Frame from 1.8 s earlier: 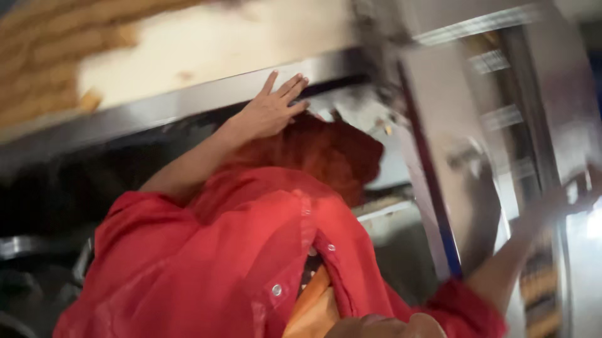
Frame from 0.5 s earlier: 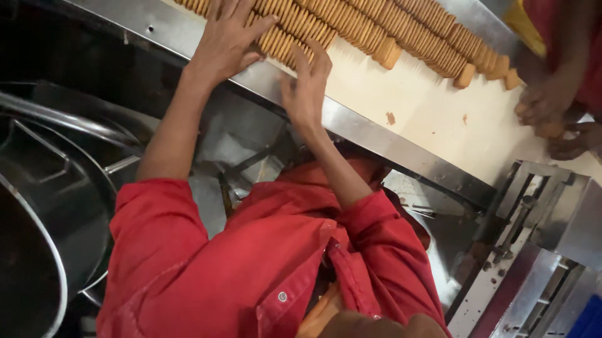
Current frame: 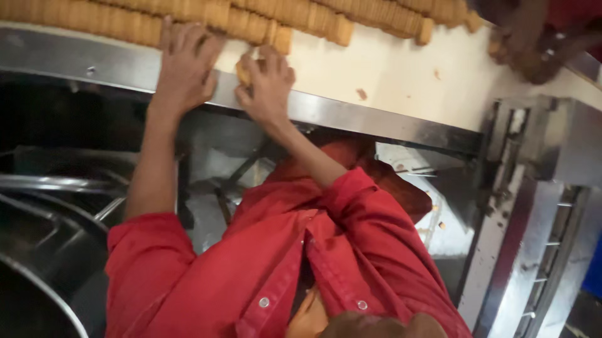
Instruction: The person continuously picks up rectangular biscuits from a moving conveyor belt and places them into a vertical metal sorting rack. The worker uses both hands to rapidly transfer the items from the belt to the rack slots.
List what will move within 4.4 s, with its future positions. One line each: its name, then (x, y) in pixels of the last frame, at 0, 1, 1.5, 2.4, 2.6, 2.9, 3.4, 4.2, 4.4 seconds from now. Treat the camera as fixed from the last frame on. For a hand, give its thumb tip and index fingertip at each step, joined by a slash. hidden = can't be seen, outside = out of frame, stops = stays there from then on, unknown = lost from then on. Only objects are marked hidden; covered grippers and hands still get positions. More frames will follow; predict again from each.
stack of biscuits: (254, 69) outside outside hidden hidden hidden hidden hidden hidden
stack of biscuits: (186, 39) (245, 92) (589, 251) outside hidden hidden hidden hidden hidden
stack of biscuits: hidden hidden hidden hidden hidden (347, 30) (358, 44) (579, 233) (567, 238)
stack of biscuits: hidden hidden hidden hidden hidden (297, 31) (304, 24) (453, 96) (599, 180)
left hand: (211, 70)/(215, 45) (251, 105)/(246, 87) (565, 280)/(583, 290) (421, 151)/(456, 137) (376, 108)/(392, 69) (310, 44)/(300, 4) (318, 51)/(317, 31) (416, 96)/(431, 81) (541, 193)/(564, 191)
right hand: (240, 89)/(244, 58) (594, 258)/(598, 256) outside outside (546, 171)/(549, 165) (344, 45)/(364, 26) (335, 46)/(349, 26) (562, 232)/(582, 218) (595, 257)/outside

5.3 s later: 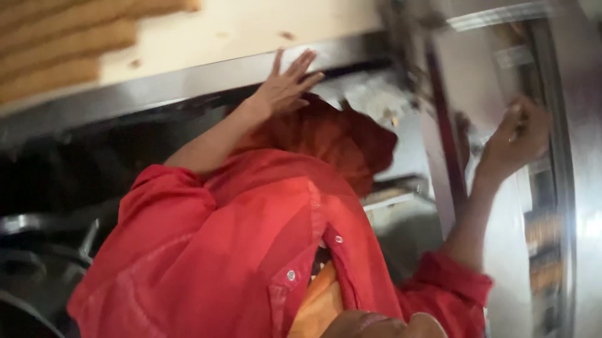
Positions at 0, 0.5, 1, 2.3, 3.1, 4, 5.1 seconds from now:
stack of biscuits: hidden (241, 17) (252, 21) (525, 228) hidden hidden hidden
stack of biscuits: hidden (125, 63) (146, 63) (486, 166) hidden hidden hidden
stack of biscuits: hidden hidden hidden hidden hidden (184, 41) (504, 128)
stack of biscuits: hidden hidden hidden hidden hidden (92, 70) (113, 86)
left hand: (310, 106)/(323, 75) (172, 68)/(136, 38) (180, 77)/(173, 65) (458, 199)/(479, 205) (361, 156)/(397, 169) (112, 78)/(107, 57) (129, 98)/(124, 80)
right hand: (517, 109)/(514, 102) (252, 43)/(266, 17) (235, 38)/(240, 11) (561, 223)/(601, 220) (494, 155)/(590, 175) (174, 73)/(174, 37) (481, 122)/(495, 112)

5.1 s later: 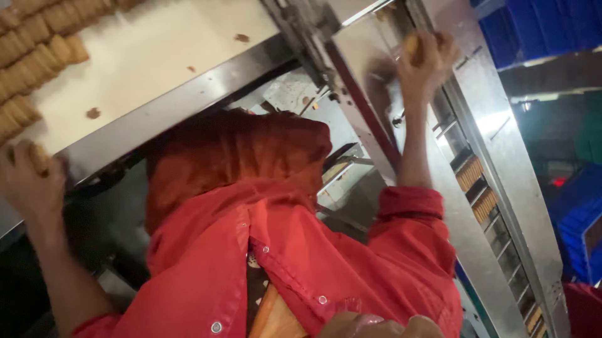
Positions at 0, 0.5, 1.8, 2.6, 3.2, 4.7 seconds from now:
stack of biscuits: (425, 47) (453, 107) hidden hidden hidden hidden
stack of biscuits: (26, 160) (425, 66) hidden hidden hidden hidden
stack of biscuits: hidden hidden (47, 15) (95, 19) (416, 80) (471, 206)
stack of biscuits: hidden hidden (23, 76) (40, 69) (57, 76) (438, 150)
left hand: (52, 165)/(36, 149) (407, 108)/(430, 103) (30, 79)/(4, 55) (58, 67)/(49, 65) (77, 86)/(73, 75) (21, 100)/outside
right hand: (404, 50)/(412, 35) (521, 63)/(505, 61) (91, 21)/outside (96, 50)/(86, 28) (406, 89)/(411, 68) (458, 133)/(471, 124)

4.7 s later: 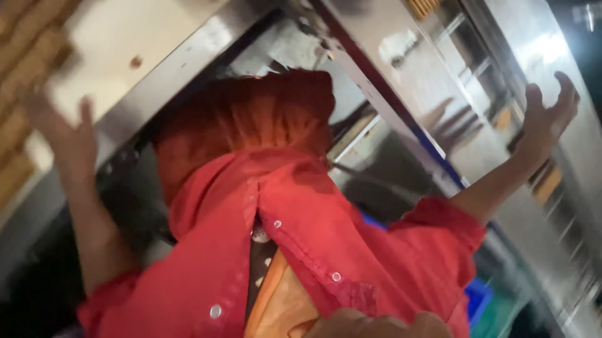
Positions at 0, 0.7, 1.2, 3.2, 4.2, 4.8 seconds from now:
stack of biscuits: (505, 120) (554, 196) outside hidden hidden hidden
stack of biscuits: hidden hidden hidden outside (492, 135) hidden
stack of biscuits: hidden hidden hidden (51, 113) (463, 87) hidden
left hand: (90, 100)/(43, 77) (211, 61)/(202, 27) unknown
right hand: (532, 99)/(550, 86) (556, 206)/(559, 200) outside outside outside (202, 62)/(196, 38)

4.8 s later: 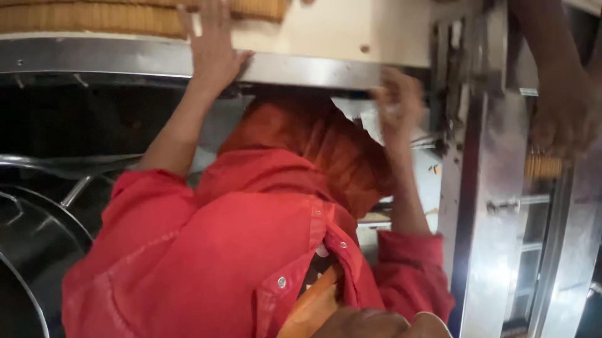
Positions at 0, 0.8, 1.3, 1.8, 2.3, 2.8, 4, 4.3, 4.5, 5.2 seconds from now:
stack of biscuits: hidden (308, 43) (564, 181) (572, 236) (572, 236) hidden hidden hidden hidden hidden
stack of biscuits: hidden (203, 51) (203, 43) (563, 195) (563, 240) hidden hidden hidden hidden hidden
stack of biscuits: hidden hidden hidden hidden hidden hidden (457, 60) (588, 157) (584, 173) (592, 238)
stack of biscuits: hidden hidden hidden hidden hidden hidden (322, 25) (316, 30) (332, 27) outside
left hand: (254, 56)/(224, 4) (228, 71)/(222, 62) (214, 59)/(213, 46) (529, 224)/(549, 229) (500, 194)/(518, 198) (296, 4)/outside (327, 49)/(327, 38) (316, 50)/(315, 38) (330, 42)/(333, 29) (555, 211)/(577, 221)
right hand: (378, 93)/(389, 76) (288, 51)/(293, 43) (523, 166)/(547, 161) outside outside (394, 55)/(404, 42) (431, 68)/(448, 50) (556, 160)/(572, 146) (560, 186)/(592, 171) outside

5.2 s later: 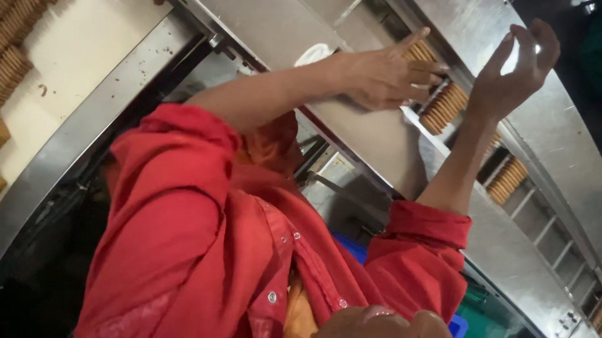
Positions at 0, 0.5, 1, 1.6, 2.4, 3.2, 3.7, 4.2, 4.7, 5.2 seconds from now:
stack of biscuits: (420, 60) (444, 141) hidden hidden hidden hidden hidden hidden hidden hidden
stack of biscuits: hidden hidden (89, 23) (119, 25) (470, 145) (510, 193) hidden hidden hidden hidden
stack of biscuits: hidden hidden (30, 133) (49, 133) (172, 45) hidden hidden hidden hidden hidden
stack of biscuits: hidden hidden hidden hidden hidden hidden hidden (65, 80) outside (374, 42)
stack of biscuits: hidden hidden hidden hidden hidden hidden hidden (5, 149) (28, 138) (259, 2)
left hand: (400, 102)/(424, 98) (103, 83)/(33, 55) (72, 131)/(48, 120) (83, 131)/(71, 126) (199, 79)/(199, 65) (255, 105)/(261, 73) (11, 133)/outside (38, 143)/(20, 135) (46, 143)/(31, 130) (288, 40)/(301, 28)
right hand: (513, 46)/(512, 32) (349, 19)/(342, 14) (100, 55)/(74, 19) (125, 40)/(107, 19) (516, 129)/(502, 124) (536, 102)/(530, 100) (173, 67)/(168, 57) (102, 93)/(86, 74) outside outside/(457, 6)

